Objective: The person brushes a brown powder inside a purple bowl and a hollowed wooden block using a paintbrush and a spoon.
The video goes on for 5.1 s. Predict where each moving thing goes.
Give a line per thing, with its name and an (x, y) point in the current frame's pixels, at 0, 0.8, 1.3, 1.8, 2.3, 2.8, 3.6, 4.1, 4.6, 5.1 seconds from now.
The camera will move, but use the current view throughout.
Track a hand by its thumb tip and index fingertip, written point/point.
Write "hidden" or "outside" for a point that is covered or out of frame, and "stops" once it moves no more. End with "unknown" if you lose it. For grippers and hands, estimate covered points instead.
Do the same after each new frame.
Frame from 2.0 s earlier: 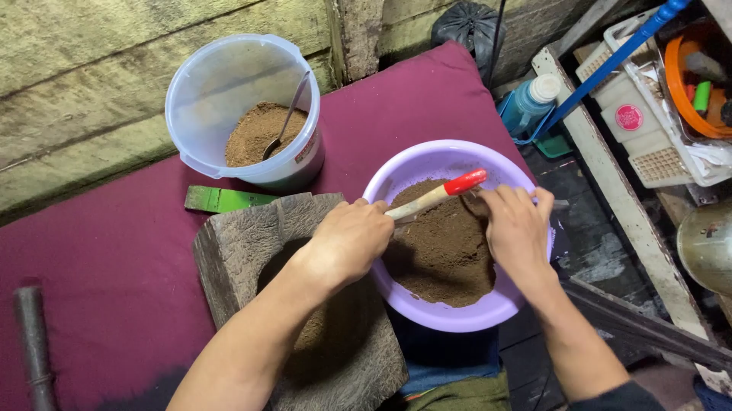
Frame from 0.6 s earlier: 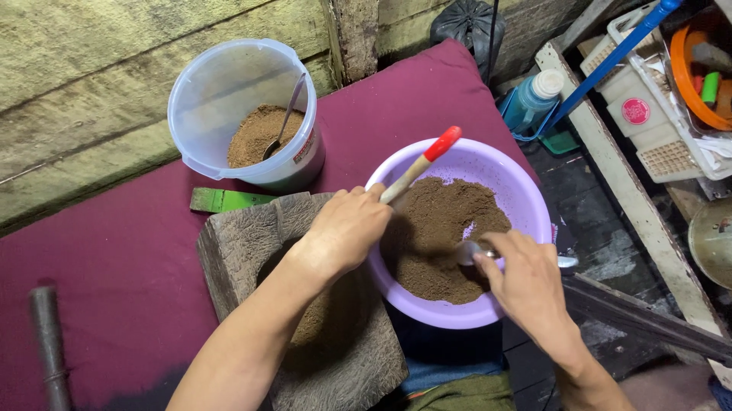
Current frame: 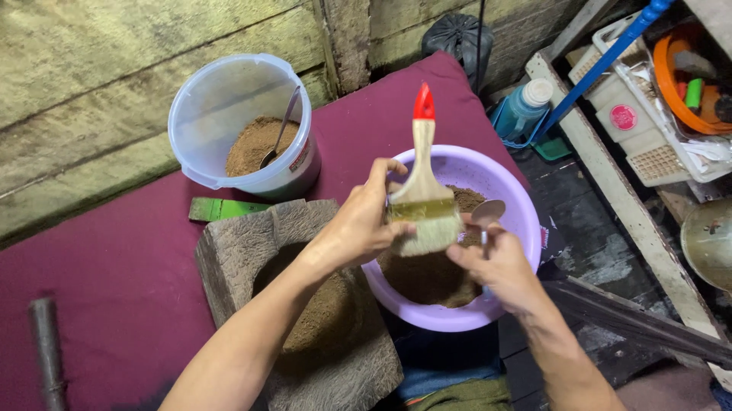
paintbrush with red-tipped handle: (423, 186) (440, 208) (469, 251) (463, 233) (470, 195) (458, 202) (449, 203) (431, 200) stops
short metal spoon: (486, 225) (497, 243) (482, 252) (467, 261) (523, 204) (480, 221) (471, 210) (465, 204) (433, 214) (429, 216)
left hand: (417, 233)/(406, 180) (427, 257)/(427, 215) (442, 270)/(450, 236) (444, 240)/(450, 225) (446, 179)/(455, 165) (439, 182)/(445, 174) (425, 195)/(427, 183) (405, 189)/(407, 172) (401, 193)/(399, 179) (395, 199)/(391, 187)
right hand: (444, 254)/(461, 227) (440, 256)/(448, 228) (438, 280)/(441, 275) (479, 242)/(470, 232) (487, 189)/(470, 172) (471, 205)/(462, 184) (462, 204)/(453, 191) (444, 195)/(431, 182) (434, 191)/(429, 181) (426, 199)/(423, 187)

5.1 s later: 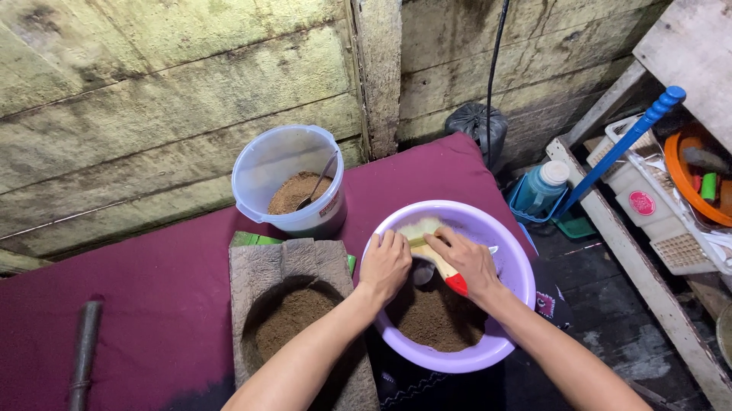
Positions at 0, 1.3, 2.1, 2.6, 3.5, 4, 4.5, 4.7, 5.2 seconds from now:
paintbrush with red-tipped handle: (435, 252) (456, 256) (449, 251) (438, 256) (465, 272) (463, 265) (446, 257) stops
short metal spoon: (432, 269) (450, 284) (453, 279) (454, 276) (456, 291) (453, 282) (439, 274) stops
purple plastic bowl: (448, 285) (439, 296) (442, 296) (440, 293) (444, 304) (448, 300) (450, 297) stops
left hand: (403, 250)/(400, 239) (422, 243)/(437, 212) (439, 238)/(441, 235) (419, 250)/(422, 245) (404, 231)/(432, 209) (415, 235)/(436, 210) (422, 254)/(430, 245) (422, 254)/(428, 248) (422, 253)/(431, 243)
right hand: (431, 253)/(429, 242) (463, 269)/(468, 247) (463, 255)/(456, 236) (454, 263)/(444, 249) (484, 287)/(474, 262) (470, 271)/(473, 255) (460, 265)/(450, 244) stops

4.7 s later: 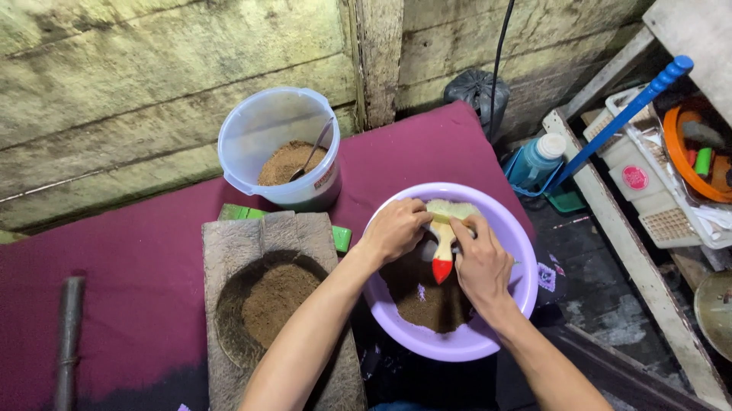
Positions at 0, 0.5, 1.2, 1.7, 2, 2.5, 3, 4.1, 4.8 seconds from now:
paintbrush with red-tipped handle: (446, 233) (448, 230) (467, 227) (467, 251) (456, 244) (441, 237) (469, 227) (493, 253) (528, 254)
short metal spoon: (439, 249) (439, 246) (458, 250) (457, 274) (448, 264) (436, 260) (462, 259) (480, 286) (513, 285)
purple plastic bowl: (450, 271) (447, 269) (445, 271) (431, 293) (441, 289) (444, 287) (440, 287) (439, 313) (438, 295)
left hand: (420, 230)/(427, 224) (420, 228)/(430, 218) (388, 226)/(387, 208) (406, 219)/(417, 206) (408, 195)/(422, 181) (420, 238)/(428, 229) (385, 240)/(391, 206) (382, 252)/(381, 242) (404, 218)/(397, 205)
right hand: (461, 245)/(451, 223) (457, 241)/(454, 219) (478, 255)/(474, 220) (485, 273)/(474, 239) (466, 257)/(464, 233) (455, 251)/(445, 230) (472, 239)/(473, 225) (491, 270)/(498, 271) (525, 272)/(530, 275)

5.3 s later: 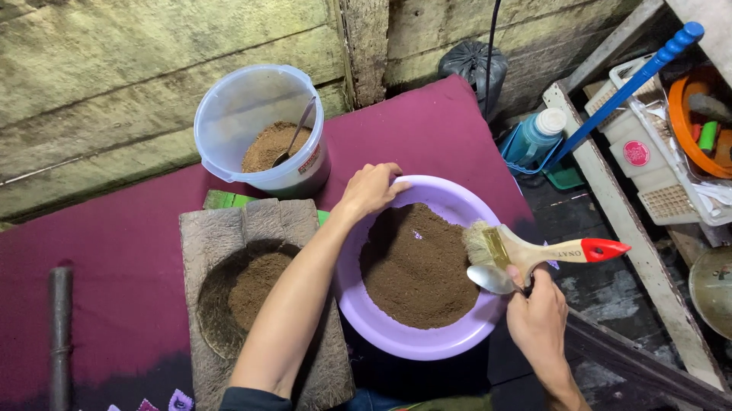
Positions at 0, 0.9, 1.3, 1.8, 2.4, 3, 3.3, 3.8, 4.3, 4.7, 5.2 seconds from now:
paintbrush with red-tipped handle: (524, 252) (437, 210) (434, 208) (417, 211) (400, 219) (429, 260) (367, 209) (357, 222) (368, 226) (375, 225) (374, 228)
short metal spoon: (502, 283) (447, 241) (442, 235) (428, 232) (408, 239) (432, 283) (464, 252) (430, 271) (453, 235) (439, 255) (441, 262)
left hand: (410, 183)/(400, 176) (386, 184)/(392, 180) (387, 185)/(396, 176) (355, 219)/(362, 197) (360, 231)/(372, 187) (413, 269)/(437, 244) (377, 230)/(361, 225) (373, 238)/(367, 236) (379, 248)/(366, 247) (388, 240)/(374, 235) (387, 244)/(369, 252)
right hand: (514, 271)/(526, 288) (456, 227)/(457, 218) (456, 226)/(451, 213) (437, 223)/(428, 206) (416, 218)/(411, 215) (446, 270)/(436, 250) (476, 271)/(464, 245) (433, 275)/(426, 290) (455, 244)/(441, 253) (440, 258)/(429, 269) (442, 263)/(438, 281)

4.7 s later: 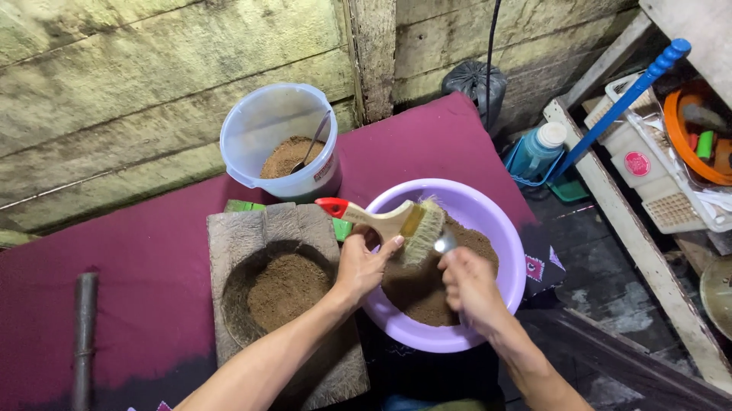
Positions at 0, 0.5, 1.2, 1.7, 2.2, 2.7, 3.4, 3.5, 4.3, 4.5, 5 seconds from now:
paintbrush with red-tipped handle: (390, 223) (389, 226) (387, 220) (383, 216) (399, 226) (408, 235) (415, 250) (415, 247) (259, 266) (212, 288) (207, 303)
short metal spoon: (450, 252) (452, 259) (437, 279) (446, 269) (471, 247) (484, 225) (468, 249) (475, 246) (519, 258) (529, 240) (502, 217)
left hand: (402, 236)/(389, 232) (401, 241)/(384, 249) (402, 233)/(384, 245) (399, 225)/(392, 236) (408, 245)/(398, 240) (414, 253)/(406, 242) (416, 269)/(402, 260) (420, 269)/(406, 257) (258, 266)/(270, 257) (219, 284)/(229, 276) (216, 300)/(223, 291)
right hand: (451, 255)/(441, 265) (453, 260)/(450, 277) (438, 279)/(438, 299) (442, 273)/(438, 284) (451, 247)/(444, 262) (440, 244)/(465, 217) (452, 270)/(450, 272) (457, 268)/(459, 266) (510, 266)/(523, 261) (509, 256)/(517, 260) (483, 232)/(518, 245)

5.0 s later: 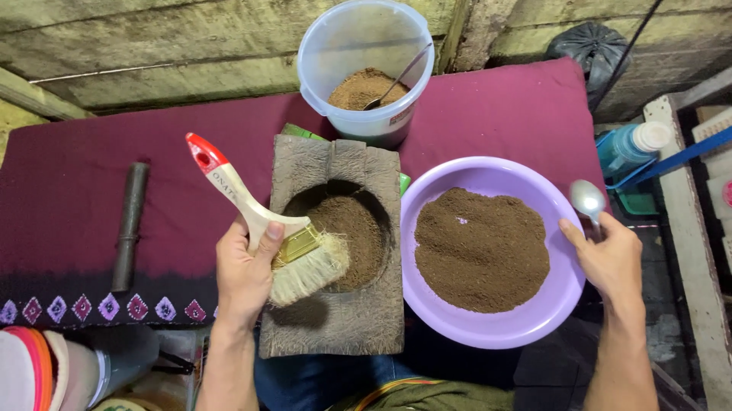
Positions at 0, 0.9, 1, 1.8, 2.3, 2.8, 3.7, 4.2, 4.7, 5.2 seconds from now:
paintbrush with red-tipped handle: (265, 224) (270, 243) (272, 246) (270, 248) (283, 254) (285, 255) (266, 235) (253, 232) (238, 275) (262, 264)
short metal spoon: (592, 212) (601, 199) (603, 200) (622, 197) (474, 235) (450, 294) (407, 221) (365, 207) (361, 203) (379, 226)
purple plastic bowl: (492, 251) (511, 245) (512, 246) (517, 244) stops
hollowed wooden block: (335, 244) (349, 245) (349, 248) (350, 246) (352, 246) (355, 245) (354, 249) stops
left hand: (277, 224)/(281, 215) (267, 248)/(286, 239) (274, 250)/(288, 241) (262, 251)/(283, 257) (283, 262)/(303, 265) (276, 264)/(299, 267) (255, 237)/(282, 230) (290, 231)/(259, 210) (278, 258)/(228, 260) (289, 244)/(257, 222)
right hand: (562, 223)/(601, 247) (572, 217)/(585, 222) (575, 214)/(590, 228) (586, 211)/(611, 212) (471, 255)/(465, 251) (448, 306)/(452, 294) (421, 238)/(418, 234) (391, 210)/(387, 206) (400, 205)/(379, 195) (405, 238)/(386, 217)

